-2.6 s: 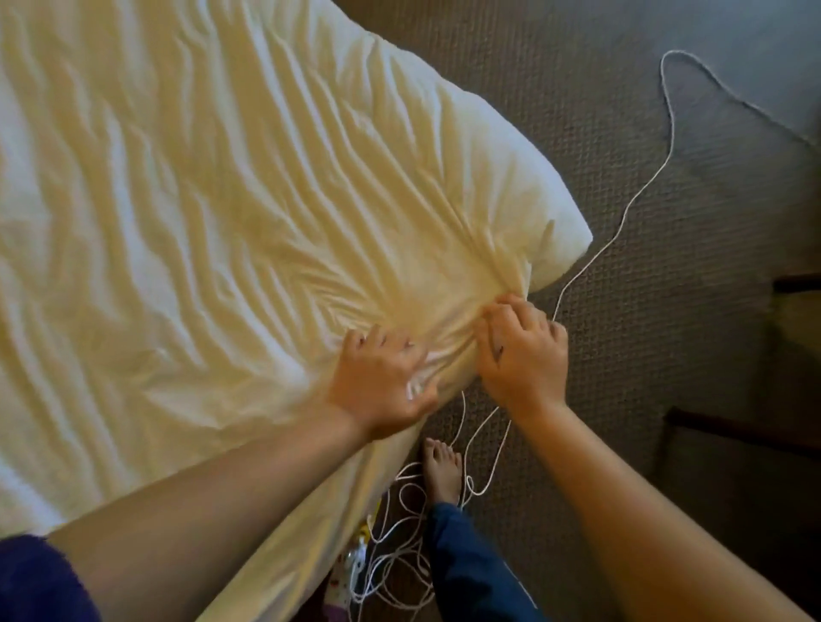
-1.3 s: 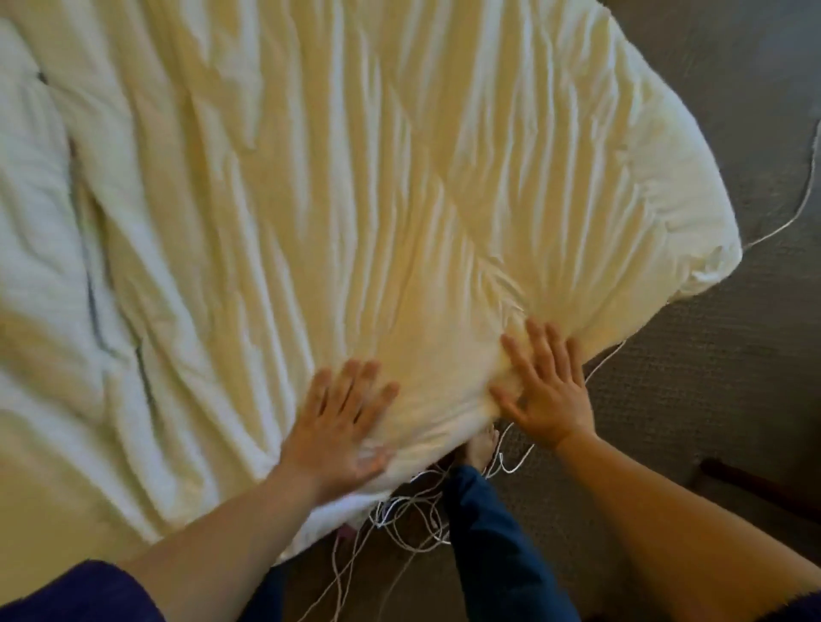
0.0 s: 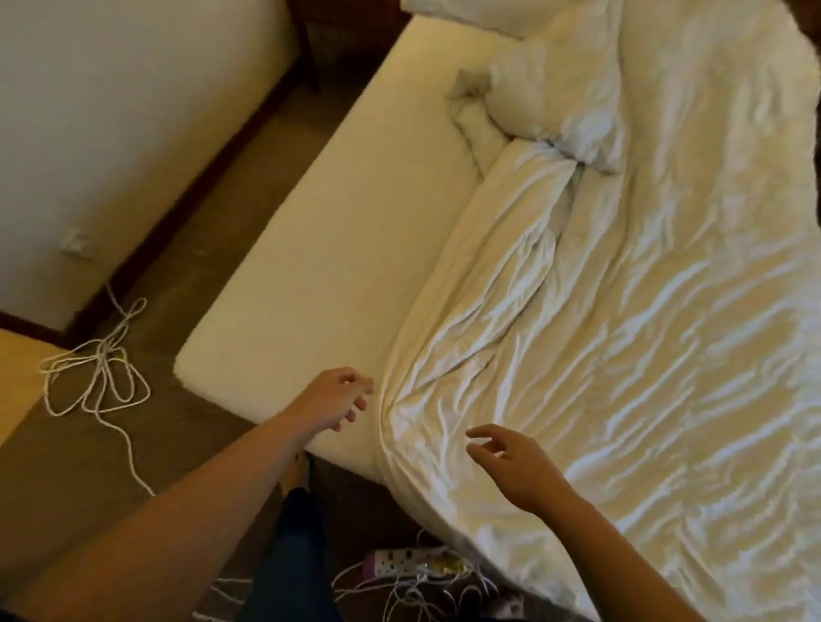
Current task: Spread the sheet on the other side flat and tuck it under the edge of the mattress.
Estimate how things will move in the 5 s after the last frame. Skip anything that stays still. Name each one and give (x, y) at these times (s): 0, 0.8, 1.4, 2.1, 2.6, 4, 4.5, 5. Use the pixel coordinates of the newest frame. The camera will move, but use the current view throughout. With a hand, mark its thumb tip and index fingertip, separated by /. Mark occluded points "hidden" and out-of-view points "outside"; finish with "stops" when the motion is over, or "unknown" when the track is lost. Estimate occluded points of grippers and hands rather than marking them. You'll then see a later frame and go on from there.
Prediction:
white duvet: (654, 282) (654, 282) (654, 282) (654, 282) (654, 282) (654, 282) (654, 282) (568, 194)
left hand: (371, 378)/(369, 395) outside outside outside outside outside (486, 127)/(495, 124) (477, 139)/(480, 138)
right hand: (468, 443)/(464, 434) (232, 244)/(220, 252) outside outside outside (467, 7)/outside (514, 145)/(558, 155) (392, 180)/(418, 184)

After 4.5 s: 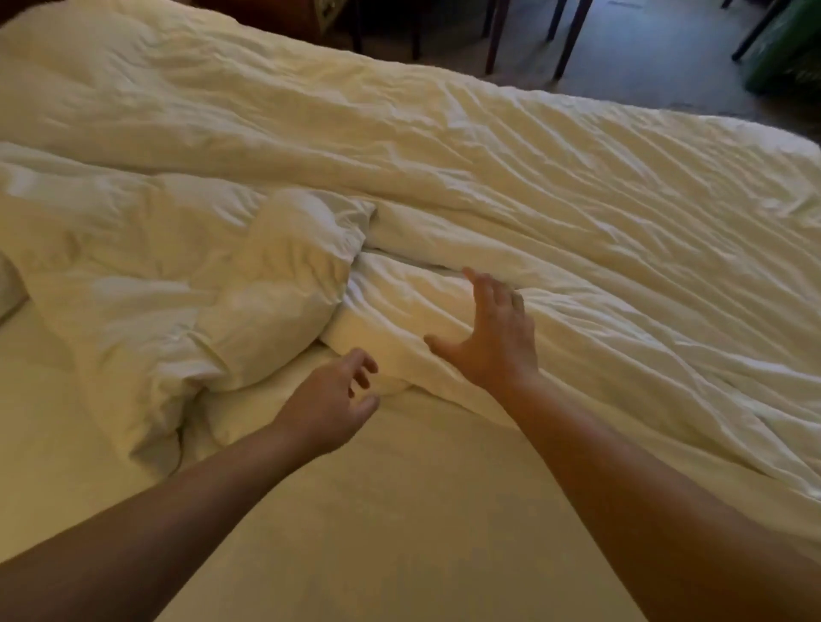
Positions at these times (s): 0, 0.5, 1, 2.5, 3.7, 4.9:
white duvet: (410, 224) (434, 271) (436, 296) (254, 287) (321, 361) (483, 314)
left hand: (380, 394)/(377, 376) (412, 414)/(412, 407) (383, 440)/(353, 426) (72, 397)/(57, 353) (216, 580)/(269, 553) (395, 352)/(406, 336)
right hand: (426, 340)/(470, 269) (436, 601)/(429, 531) (380, 495)/(411, 433) (156, 518)/(169, 500) (390, 518)/(404, 496) (599, 374)/(577, 370)

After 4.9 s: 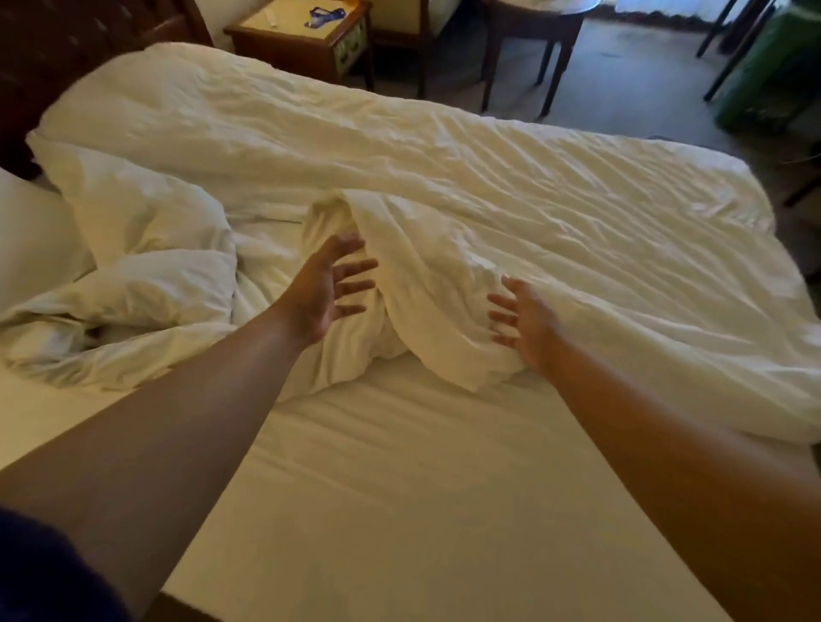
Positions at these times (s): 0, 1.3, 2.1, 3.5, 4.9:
white duvet: (423, 237) (501, 215) (574, 285) (717, 500) outside
left hand: (357, 237)/(370, 244) (509, 210)/(512, 227) (600, 437)/(597, 422) outside outside
right hand: (503, 281)/(491, 284) (582, 333)/(507, 333) (717, 488)/(707, 517) outside outside

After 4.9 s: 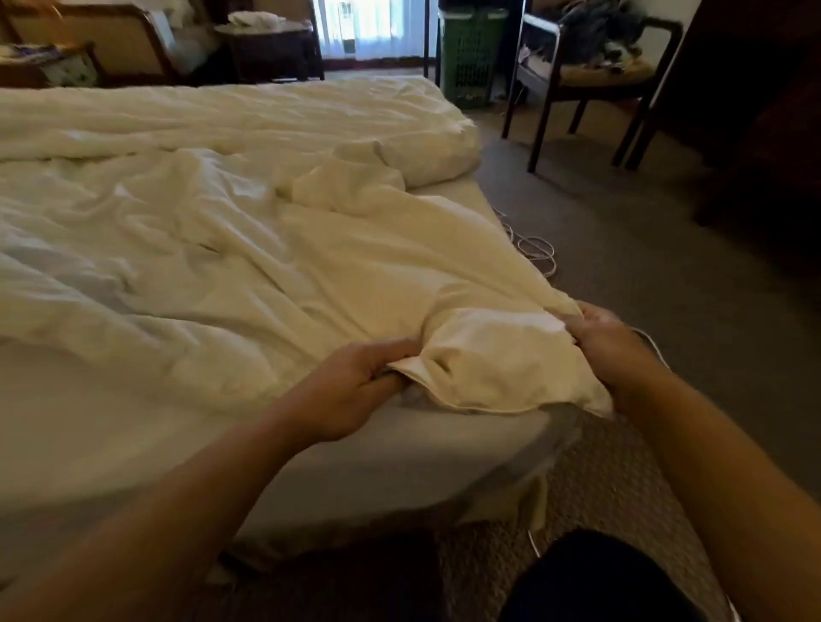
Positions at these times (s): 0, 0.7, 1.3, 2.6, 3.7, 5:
white duvet: (218, 224) (291, 288) (271, 267) (305, 261) (145, 301) (166, 295)
left hand: (407, 374)/(434, 377) (491, 569)/(471, 534) (459, 311)/(442, 323) (485, 292)/(461, 254) (263, 472)/(233, 404) (357, 291)/(325, 243)
right hand: (544, 309)/(541, 307) (589, 391)/(587, 375) (501, 263)/(525, 267) (508, 227)/(530, 234) (289, 435)/(276, 353) (364, 284)/(391, 237)

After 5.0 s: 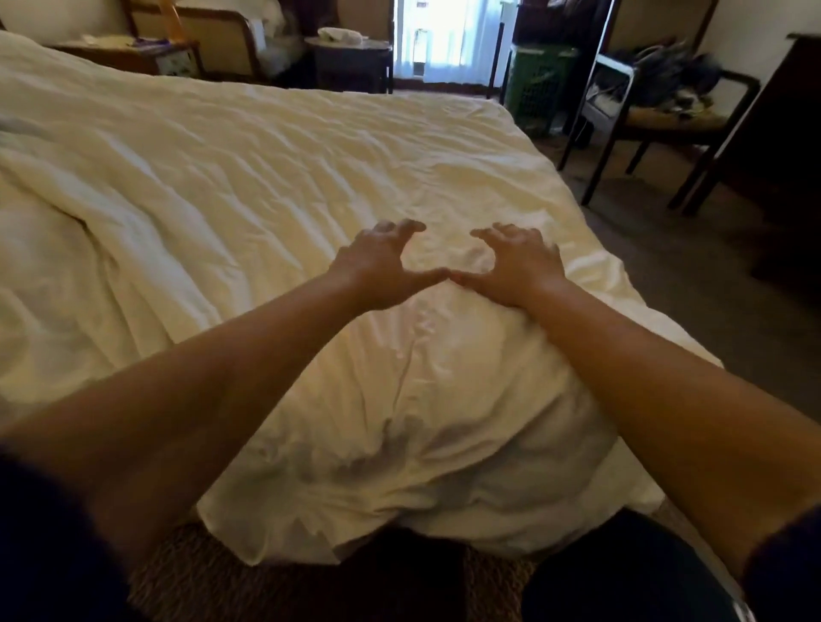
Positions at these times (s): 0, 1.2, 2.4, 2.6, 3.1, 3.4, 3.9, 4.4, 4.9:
white duvet: (282, 257) (402, 250) (384, 246) (357, 231) (286, 216) (281, 209) (295, 225) (273, 231) (272, 230)
left hand: (455, 276)/(424, 232) (541, 317)/(516, 277) (540, 256)/(523, 258) (455, 255)/(436, 229) (412, 273)/(381, 266) (333, 235)/(318, 215) (283, 225)/(246, 221) (340, 271)/(322, 243) (383, 297)/(355, 260)
right hand: (450, 274)/(475, 237) (626, 342)/(614, 366) (517, 281)/(527, 251) (469, 256)/(483, 229) (479, 240)/(513, 219) (352, 234)/(375, 205) (454, 218)/(498, 212) (402, 268)/(434, 240) (381, 295)/(417, 255)

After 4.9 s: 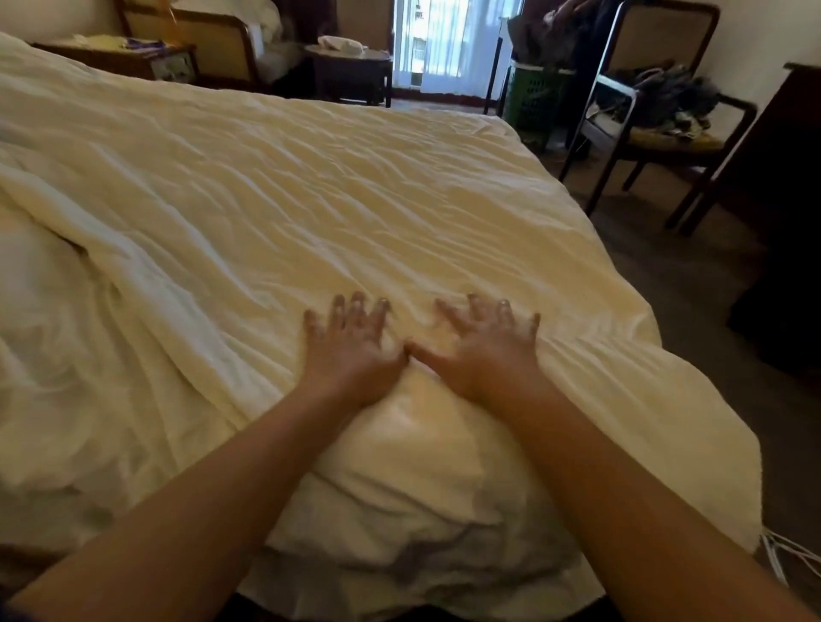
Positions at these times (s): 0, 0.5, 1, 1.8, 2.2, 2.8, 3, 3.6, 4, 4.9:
white duvet: (282, 257) (283, 269) (294, 260) (273, 263) (214, 198) stops
left hand: (409, 337)/(375, 294) (345, 336)/(285, 291) (318, 341)/(277, 300) (379, 375)/(343, 329) (468, 228)/(430, 202) unknown
right hand: (410, 340)/(444, 292) (488, 341)/(539, 300) (507, 361)/(545, 310) (420, 386)/(444, 332) (493, 166)/(492, 171) unknown

